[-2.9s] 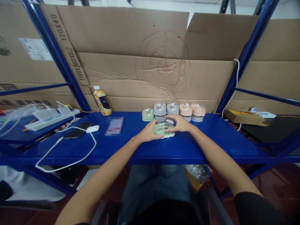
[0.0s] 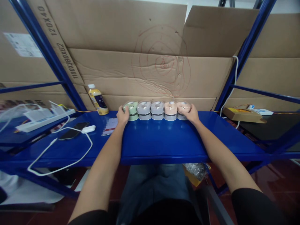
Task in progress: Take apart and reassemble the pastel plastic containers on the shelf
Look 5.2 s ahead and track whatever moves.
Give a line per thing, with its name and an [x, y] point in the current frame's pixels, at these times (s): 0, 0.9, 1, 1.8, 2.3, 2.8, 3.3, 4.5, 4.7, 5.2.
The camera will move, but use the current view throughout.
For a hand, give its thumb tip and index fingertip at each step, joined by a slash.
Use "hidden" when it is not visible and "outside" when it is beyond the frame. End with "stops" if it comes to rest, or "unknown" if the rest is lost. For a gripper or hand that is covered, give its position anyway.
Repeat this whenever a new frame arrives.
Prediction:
pink soap box: hidden [189, 99] [185, 97] [161, 127] [161, 126] [161, 122] [148, 122] [161, 125] stops
clear plastic lid: hidden hidden hidden [161, 125] [166, 118] [178, 119] [178, 123] [163, 123] stops
left hand: [127, 107]/[123, 106] [128, 107]/[120, 106] [128, 104]/[120, 102] [161, 136]/[161, 118] [162, 135]/[161, 116] [159, 124]/[158, 124] [147, 124]/[145, 125] [163, 134]/[159, 115] stops

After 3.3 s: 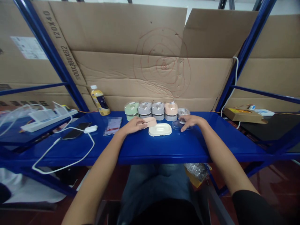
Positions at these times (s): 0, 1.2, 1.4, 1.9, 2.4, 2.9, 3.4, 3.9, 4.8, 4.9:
pink soap box: [149, 122] [160, 125] [160, 125] [161, 126] [160, 125] [160, 127] [160, 128] [191, 130] [194, 113] [196, 114]
clear plastic lid: [179, 124] [164, 123] [164, 123] [165, 124] [164, 124] [164, 125] [163, 125] hidden hidden hidden
cream soap box base: [160, 130] [160, 130] [160, 130] [160, 130] [160, 130] [164, 135] hidden hidden hidden hidden
left hand: [148, 125]/[146, 125] [164, 134]/[160, 115] [164, 134]/[160, 115] [165, 135]/[161, 115] [164, 135]/[159, 114] [162, 137]/[160, 117] [162, 136]/[159, 118] [159, 129]/[158, 123] stops
right hand: [182, 132]/[178, 122] [163, 134]/[158, 119] [163, 134]/[159, 120] [163, 134]/[158, 120] [163, 134]/[158, 119] [164, 136]/[158, 121] [163, 136]/[158, 121] [194, 137]/[193, 124] [187, 117]/[188, 107] [183, 121]/[183, 110]

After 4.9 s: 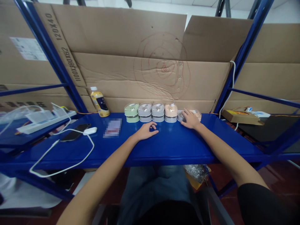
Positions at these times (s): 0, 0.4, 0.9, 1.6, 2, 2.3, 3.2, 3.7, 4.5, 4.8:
gray soap box: [182, 116] [185, 125] [162, 130] [162, 127] [150, 115] [160, 124] [164, 131] [184, 131] [180, 116] [181, 117]
clear plastic lid: hidden hidden [163, 127] [177, 113] [176, 112] [176, 114] [165, 129] hidden hidden hidden
cream soap box base: hidden hidden [168, 139] [162, 134] [162, 134] [162, 134] [169, 139] hidden hidden hidden
left hand: [159, 131]/[157, 126] [159, 131]/[157, 126] [161, 141]/[160, 121] [161, 131]/[161, 129] [150, 119]/[149, 118] [158, 129]/[158, 125] [165, 141]/[160, 118] [160, 132]/[159, 123] [160, 132]/[160, 125] [160, 132]/[160, 125]
right hand: [182, 122]/[182, 112] [178, 120]/[187, 116] [162, 137]/[160, 122] [174, 119]/[175, 110] [176, 116]/[177, 109] [174, 120]/[174, 109] [162, 138]/[157, 125] [185, 139]/[186, 125] [178, 111]/[181, 111] [166, 112]/[174, 106]

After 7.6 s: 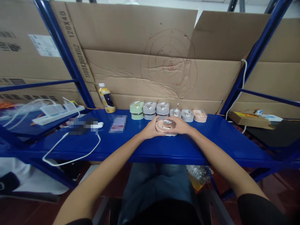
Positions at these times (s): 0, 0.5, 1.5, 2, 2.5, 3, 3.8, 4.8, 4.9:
pink soap box: [166, 126] [165, 127] [175, 112] [200, 109] stops
gray soap box: [175, 113] [175, 113] [175, 113] [175, 113] [175, 113] [176, 115] [171, 128] [163, 113] [165, 115]
clear plastic lid: hidden hidden hidden hidden hidden hidden [166, 126] [182, 112] [182, 111]
cream soap box base: hidden hidden hidden hidden hidden hidden [173, 138] [170, 132] [170, 132]
left hand: [166, 135]/[161, 116] [166, 137]/[162, 117] [161, 124]/[157, 112] [161, 125]/[158, 116] [161, 126]/[159, 117] [161, 127]/[159, 119] [164, 134]/[162, 118] [158, 119]/[158, 116] [159, 121]/[159, 118]
right hand: [165, 133]/[163, 119] [163, 134]/[161, 120] [176, 119]/[177, 105] [196, 110]/[207, 108] [182, 112]/[186, 106] [172, 122]/[174, 112] [166, 136]/[162, 120] [178, 117]/[179, 109] [178, 117]/[179, 108]

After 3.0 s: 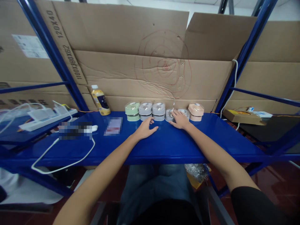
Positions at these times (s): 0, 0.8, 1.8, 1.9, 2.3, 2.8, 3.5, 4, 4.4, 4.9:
gray soap box: [171, 116] [164, 129] [156, 113] [158, 116] [164, 128] [164, 129] [169, 130] [170, 116] stops
clear plastic lid: hidden [163, 126] [178, 112] [178, 111] [167, 125] [165, 126] hidden hidden hidden hidden
cream soap box base: hidden [169, 138] [166, 133] [166, 133] [166, 133] [169, 137] hidden hidden hidden hidden
left hand: [158, 127]/[155, 120] [161, 134]/[158, 119] [154, 120]/[154, 117] [155, 122]/[155, 118] [163, 137]/[160, 118] [163, 139]/[161, 118] [159, 130]/[158, 121] stops
right hand: [169, 122]/[171, 112] [163, 137]/[158, 121] [174, 117]/[175, 109] [175, 117]/[175, 108] [169, 134]/[162, 119] [164, 136]/[158, 121] [173, 140]/[168, 122] [173, 121]/[175, 116] [158, 109]/[166, 105] [157, 107]/[166, 103]

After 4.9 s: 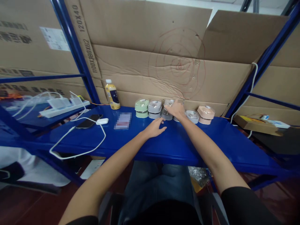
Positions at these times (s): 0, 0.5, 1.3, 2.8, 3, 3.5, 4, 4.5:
gray soap box: [169, 105] [173, 128] [176, 126] [173, 127] stops
clear plastic lid: hidden [173, 125] [187, 113] [171, 125] stops
left hand: [167, 128]/[166, 122] [169, 133]/[167, 118] [169, 133]/[171, 129] [169, 136]/[166, 117] [168, 136]/[166, 117] [168, 136]/[166, 118] [168, 136]/[167, 121] [168, 136]/[168, 122]
right hand: [166, 106]/[175, 103] [179, 133]/[174, 122] [184, 116]/[184, 110] [170, 135]/[167, 121] [170, 135]/[167, 121] [170, 135]/[167, 121] [171, 137]/[167, 121] [170, 138]/[166, 122]

